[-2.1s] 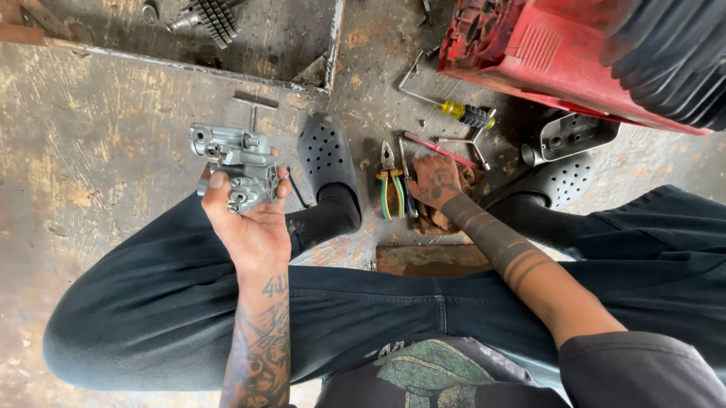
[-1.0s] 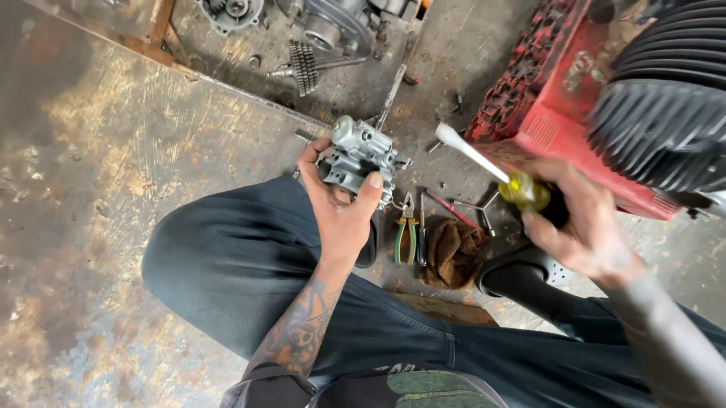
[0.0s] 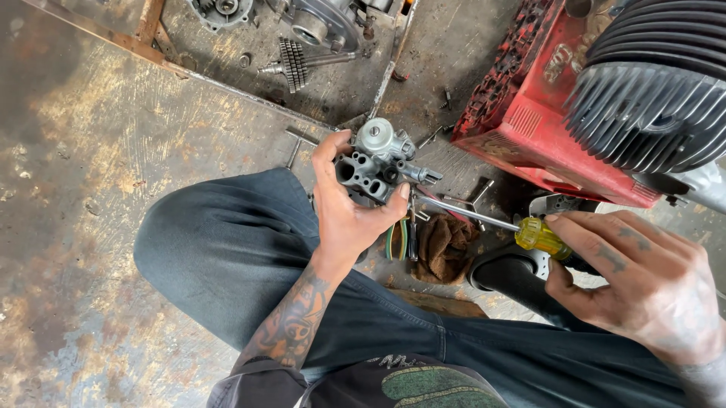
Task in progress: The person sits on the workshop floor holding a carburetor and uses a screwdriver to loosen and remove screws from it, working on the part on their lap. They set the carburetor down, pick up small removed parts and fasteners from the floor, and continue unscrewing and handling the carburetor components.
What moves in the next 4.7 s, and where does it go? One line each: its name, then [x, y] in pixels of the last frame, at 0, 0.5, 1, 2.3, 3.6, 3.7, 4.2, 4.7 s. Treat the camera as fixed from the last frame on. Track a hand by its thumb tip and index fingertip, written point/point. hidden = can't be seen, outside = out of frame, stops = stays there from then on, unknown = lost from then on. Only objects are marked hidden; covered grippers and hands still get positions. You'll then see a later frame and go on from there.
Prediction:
silver metal carburetor: [377, 163] [386, 169] [406, 175] [415, 179] [415, 189] stops
screwdriver with yellow and black handle: [531, 232] [521, 249] [507, 257] [495, 264] [492, 270] [494, 274] [493, 272] [486, 270]
left hand: [400, 192]/[345, 134] [407, 195]/[357, 137] [422, 200]/[384, 143] [425, 205]/[401, 145] [433, 216]/[404, 155] stops
right hand: [568, 256]/[555, 217] [540, 292]/[541, 255] [519, 289]/[519, 260] [501, 284]/[509, 278] [499, 281]/[499, 285] [505, 270]/[501, 292] [508, 255]/[499, 290] [496, 261]/[489, 283]

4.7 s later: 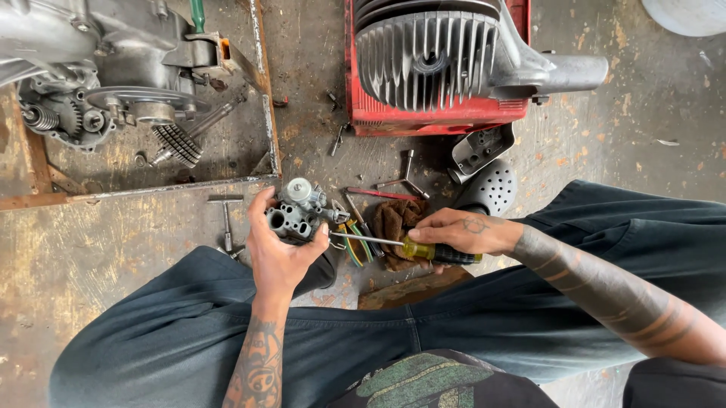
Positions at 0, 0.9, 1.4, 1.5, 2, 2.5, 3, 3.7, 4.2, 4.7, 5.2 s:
right hand: [411, 235]/[418, 257] [409, 240]/[421, 259] [409, 256]/[416, 258] [413, 261]/[423, 257] [415, 250]/[422, 257] [415, 245]/[417, 260] [418, 235]/[423, 261] [418, 256]/[421, 256] [413, 254]/[421, 254] [421, 245]/[417, 263] [417, 241]/[425, 265]

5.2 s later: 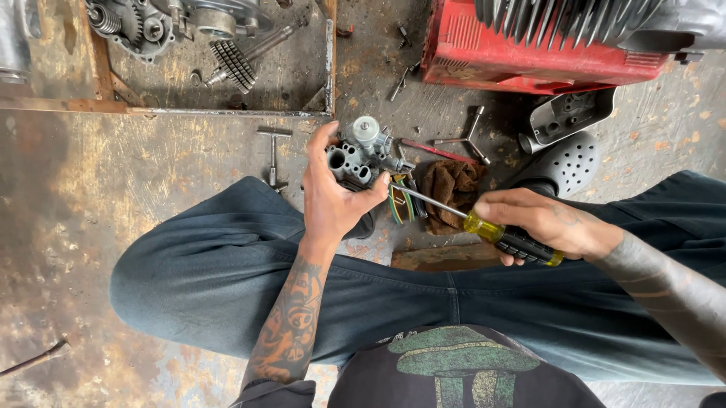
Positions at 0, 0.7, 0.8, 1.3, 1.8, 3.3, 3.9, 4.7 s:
silver metal carburetor: [363, 155] [364, 157] [365, 157] [366, 158] [367, 161] [376, 166] [319, 148] [329, 148]
screwdriver with yellow and black handle: [474, 221] [473, 220] [473, 222] [475, 223] [466, 227] [482, 240] [515, 224] [642, 284]
left hand: [382, 179]/[333, 125] [384, 181]/[336, 127] [383, 181]/[337, 128] [390, 180]/[337, 121] [391, 183]/[343, 124] [396, 190]/[354, 134] [328, 159]/[302, 136] [287, 180]/[329, 139]
right hand: [484, 208]/[485, 235] [479, 221]/[476, 240] [481, 219]/[484, 246] [480, 249]/[466, 215] [473, 229]/[441, 207] [480, 249]/[445, 222] [517, 239]/[473, 205] [630, 321]/[582, 235]

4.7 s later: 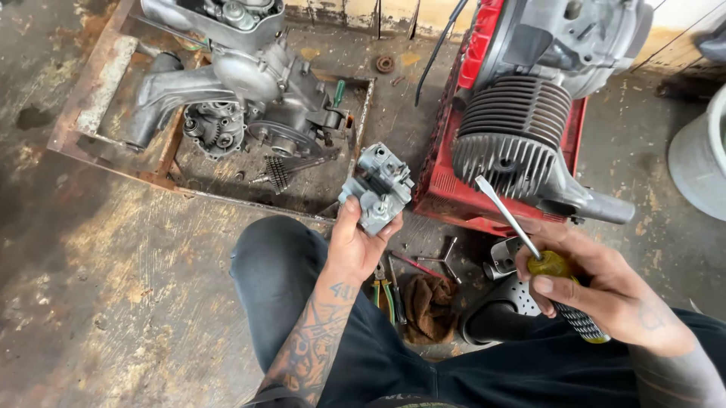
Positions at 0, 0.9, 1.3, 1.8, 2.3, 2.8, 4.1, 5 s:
silver metal carburetor: [377, 188] [399, 184] [406, 177] [410, 180] [410, 181] [410, 182] [409, 190] [406, 195]
screwdriver with yellow and black handle: [542, 261] [561, 226] [548, 203] [543, 201] [542, 200] [543, 200] [522, 235] [522, 232]
left hand: [350, 200]/[376, 185] [408, 210]/[389, 150] [413, 197]/[396, 146] [416, 194]/[399, 150] [417, 196]/[402, 151] [417, 197]/[401, 153] [417, 207]/[401, 160] [414, 210]/[396, 167]
right hand: [541, 285]/[512, 236] [551, 247]/[529, 211] [554, 222]/[518, 194] [543, 218]/[512, 191] [539, 217]/[509, 189] [540, 215]/[509, 190] [525, 255]/[525, 224] [524, 246]/[522, 223]

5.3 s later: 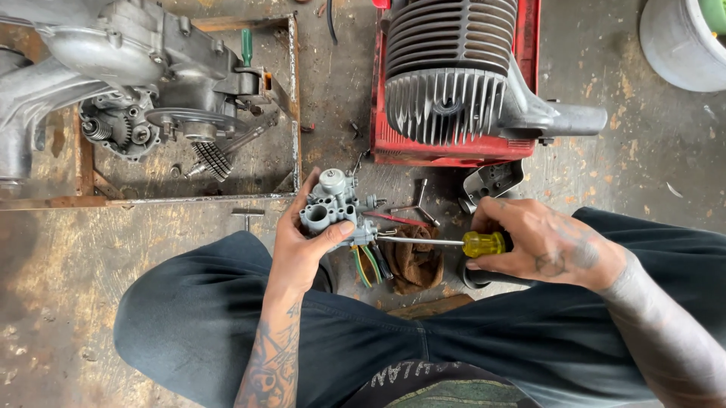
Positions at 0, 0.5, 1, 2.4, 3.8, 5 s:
silver metal carburetor: [336, 209] [335, 210] [333, 213] [333, 213] [286, 190] [279, 191]
screwdriver with yellow and black handle: [474, 243] [472, 234] [472, 240] [465, 238] [471, 234] [409, 271]
left hand: [350, 232]/[320, 173] [347, 232]/[319, 175] [347, 236]/[321, 176] [328, 228]/[319, 188] [243, 181]/[268, 174] [228, 181]/[257, 167]
right hand: [476, 271]/[484, 231] [475, 256]/[467, 222] [481, 261]/[483, 232] [478, 259]/[466, 218] [475, 262]/[471, 212] [428, 319]/[396, 253]

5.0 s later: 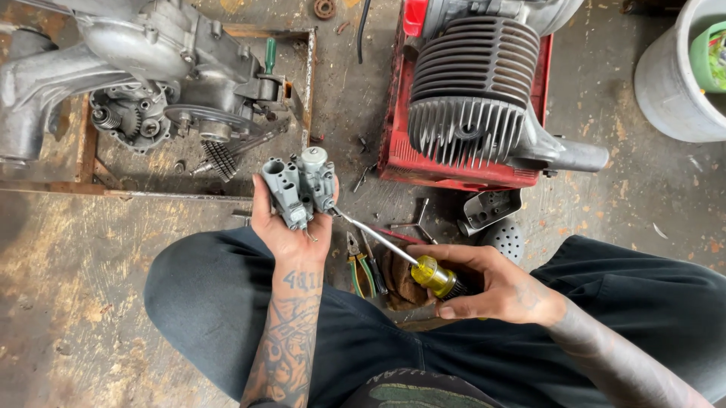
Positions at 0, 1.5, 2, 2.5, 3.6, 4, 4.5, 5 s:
silver metal carburetor: [299, 187] [310, 185] stops
left hand: [254, 173]/[281, 163] [278, 178]/[300, 164] [284, 180]/[292, 171] [290, 181]/[291, 168] [275, 186]/[291, 172] [279, 186]/[292, 174] [289, 188]/[296, 175] [284, 189]/[290, 177]
right hand: [439, 314]/[411, 252] [429, 289]/[407, 256] [432, 287]/[408, 255] [445, 286]/[412, 255] [433, 304]/[433, 271] [435, 304]/[429, 277] [442, 290]/[433, 288] [435, 300]/[431, 289]

